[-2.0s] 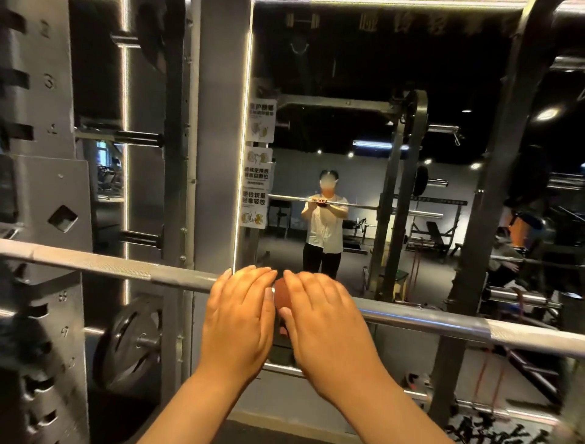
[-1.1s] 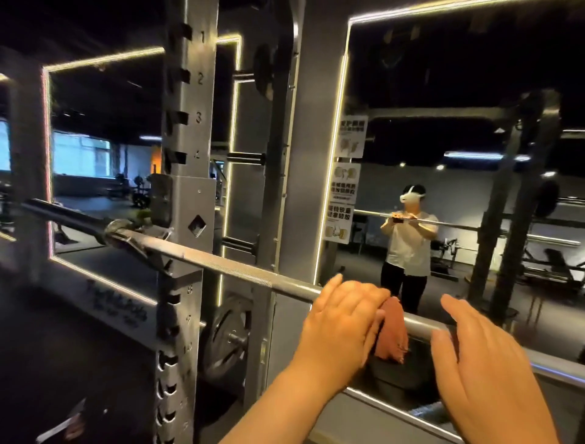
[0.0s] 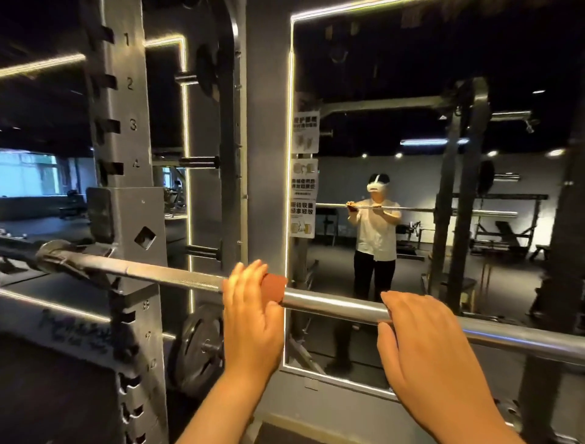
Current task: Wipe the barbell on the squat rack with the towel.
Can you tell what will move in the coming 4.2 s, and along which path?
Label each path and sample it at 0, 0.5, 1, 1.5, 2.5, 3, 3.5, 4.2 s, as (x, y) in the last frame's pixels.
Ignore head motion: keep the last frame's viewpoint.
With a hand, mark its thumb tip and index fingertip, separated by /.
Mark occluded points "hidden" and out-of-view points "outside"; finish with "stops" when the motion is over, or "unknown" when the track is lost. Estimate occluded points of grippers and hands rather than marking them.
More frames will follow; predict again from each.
reddish-brown towel: (272, 288) (326, 303) (353, 305) (411, 316) (506, 335) (542, 346) (566, 355) outside
left hand: (271, 297)/(269, 267) (316, 290)/(316, 279) (339, 295)/(338, 288) (402, 305)/(392, 297) (497, 327)/(474, 311) (528, 334)/(507, 313) (542, 343)/(526, 317) outside
right hand: (382, 326)/(382, 300) (413, 330)/(409, 305) (458, 343)/(446, 311) (496, 358)/(483, 317) (584, 401)/(558, 333) outside/(581, 329) outside outside

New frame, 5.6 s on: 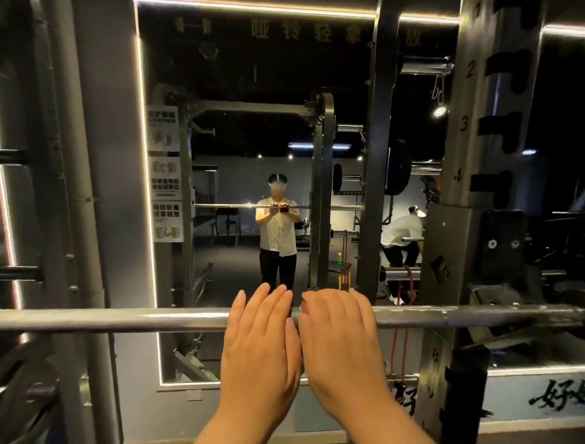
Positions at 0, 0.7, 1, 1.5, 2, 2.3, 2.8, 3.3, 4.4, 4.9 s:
reddish-brown towel: (304, 309) (312, 336) (319, 312) (316, 306) (317, 306) (324, 306) (331, 311) (335, 342) (371, 296) (373, 302)
left hand: (291, 313)/(288, 296) (288, 300)/(280, 290) (286, 305)/(279, 292) (288, 303)/(280, 292) (289, 304)/(281, 292) (289, 305)/(281, 292) (289, 307)/(280, 294) (289, 306)/(281, 293) (294, 302)/(291, 298) (298, 300)/(293, 294)
right hand: (306, 315)/(305, 310) (310, 291)/(317, 311) (322, 324)/(325, 302) (320, 308)/(319, 308) (322, 305)/(327, 313) (327, 311)/(327, 310) (335, 315)/(331, 307) (327, 295)/(340, 310) (378, 302)/(369, 305) (381, 314)/(376, 302)

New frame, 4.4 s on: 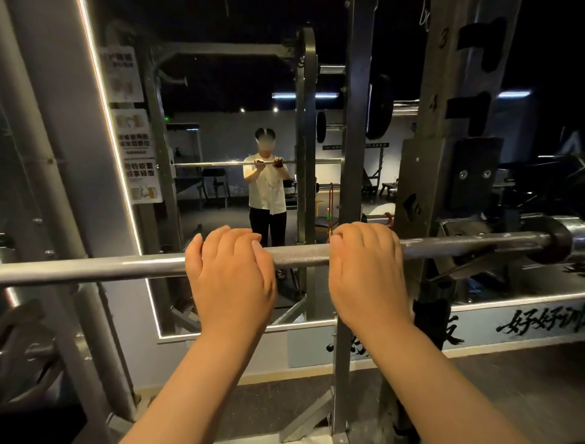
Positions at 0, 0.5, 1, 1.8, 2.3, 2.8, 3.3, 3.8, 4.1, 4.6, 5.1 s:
reddish-brown towel: (335, 233) (338, 239) (358, 239) (371, 265) (376, 274) (376, 275) (385, 274) (383, 279) (380, 237) (376, 234) (371, 230)
right hand: (340, 238)/(334, 243) (344, 250)/(341, 239) (364, 251)/(359, 236) (373, 222)/(372, 243) (376, 228)/(374, 244) (380, 225)/(377, 247) (378, 226)/(384, 250) (386, 228)/(376, 242) (387, 236)/(380, 239) (366, 233)/(360, 239) (374, 232)/(365, 243)

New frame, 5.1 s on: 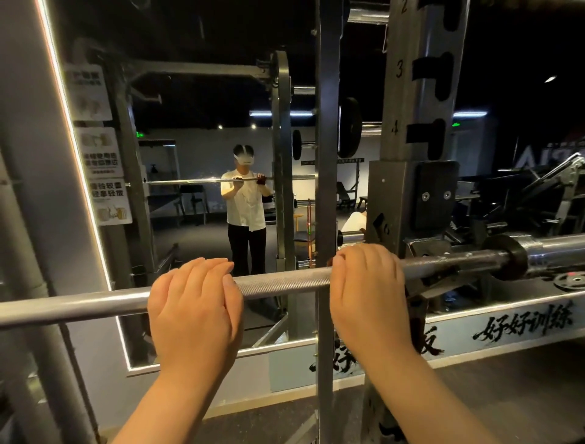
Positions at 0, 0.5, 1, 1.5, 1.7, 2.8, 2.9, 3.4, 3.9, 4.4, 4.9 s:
reddish-brown towel: (339, 255) (306, 263) (287, 267) (257, 281) (254, 283) (214, 282) (214, 282) (235, 297) (268, 280) (280, 278) (291, 274)
left hand: (226, 274)/(223, 267) (227, 271)/(223, 266) (226, 275)/(225, 266) (221, 279)/(217, 264) (215, 279)/(213, 260) (200, 289)/(207, 264) (203, 290)/(207, 265) (204, 293)/(208, 268) (202, 291)/(207, 269) (241, 282)/(241, 270) (246, 275)/(243, 275)
right hand: (341, 257)/(335, 267) (310, 269)/(306, 266) (290, 294)/(291, 273) (259, 286)/(248, 268) (257, 291)/(247, 264) (217, 295)/(214, 276) (208, 287)/(212, 283) (242, 278)/(244, 280) (266, 284)/(267, 273) (278, 282)/(284, 265) (291, 285)/(301, 263)

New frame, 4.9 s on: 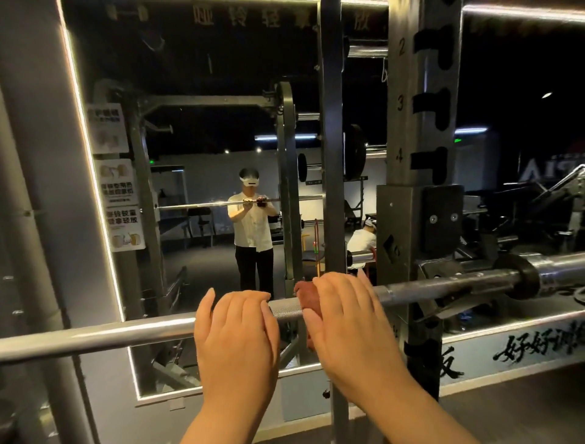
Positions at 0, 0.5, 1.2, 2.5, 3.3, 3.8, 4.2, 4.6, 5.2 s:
reddish-brown towel: (309, 299) (333, 296) (368, 290) (391, 280) (415, 267) (350, 288) (333, 287) (301, 294) (251, 303)
left hand: (267, 302)/(263, 302) (281, 307)/(273, 299) (292, 301)/(296, 299) (294, 306)/(289, 299) (295, 308)/(291, 300) (295, 306)/(290, 299) (294, 305)/(290, 298) (290, 317)/(287, 292) (222, 326)/(224, 296)
right hand: (310, 310)/(317, 288) (333, 295)/(330, 284) (368, 286)/(359, 283) (391, 282)/(385, 281) (384, 290)/(379, 278) (349, 292)/(341, 283) (334, 293)/(328, 289) (322, 293)/(318, 291) (251, 314)/(253, 306)

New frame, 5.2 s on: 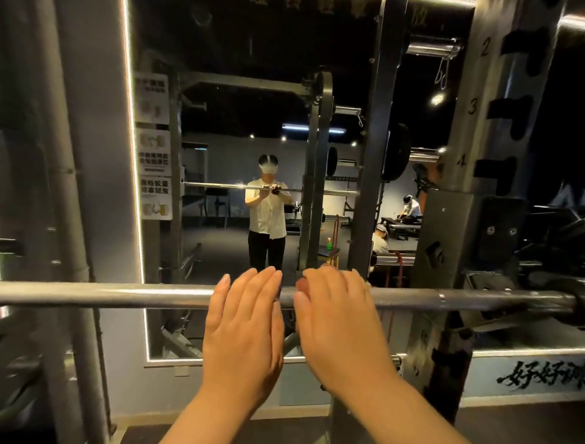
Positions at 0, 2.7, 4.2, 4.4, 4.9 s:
reddish-brown towel: (303, 286) hidden (390, 287) (380, 282) (435, 291)

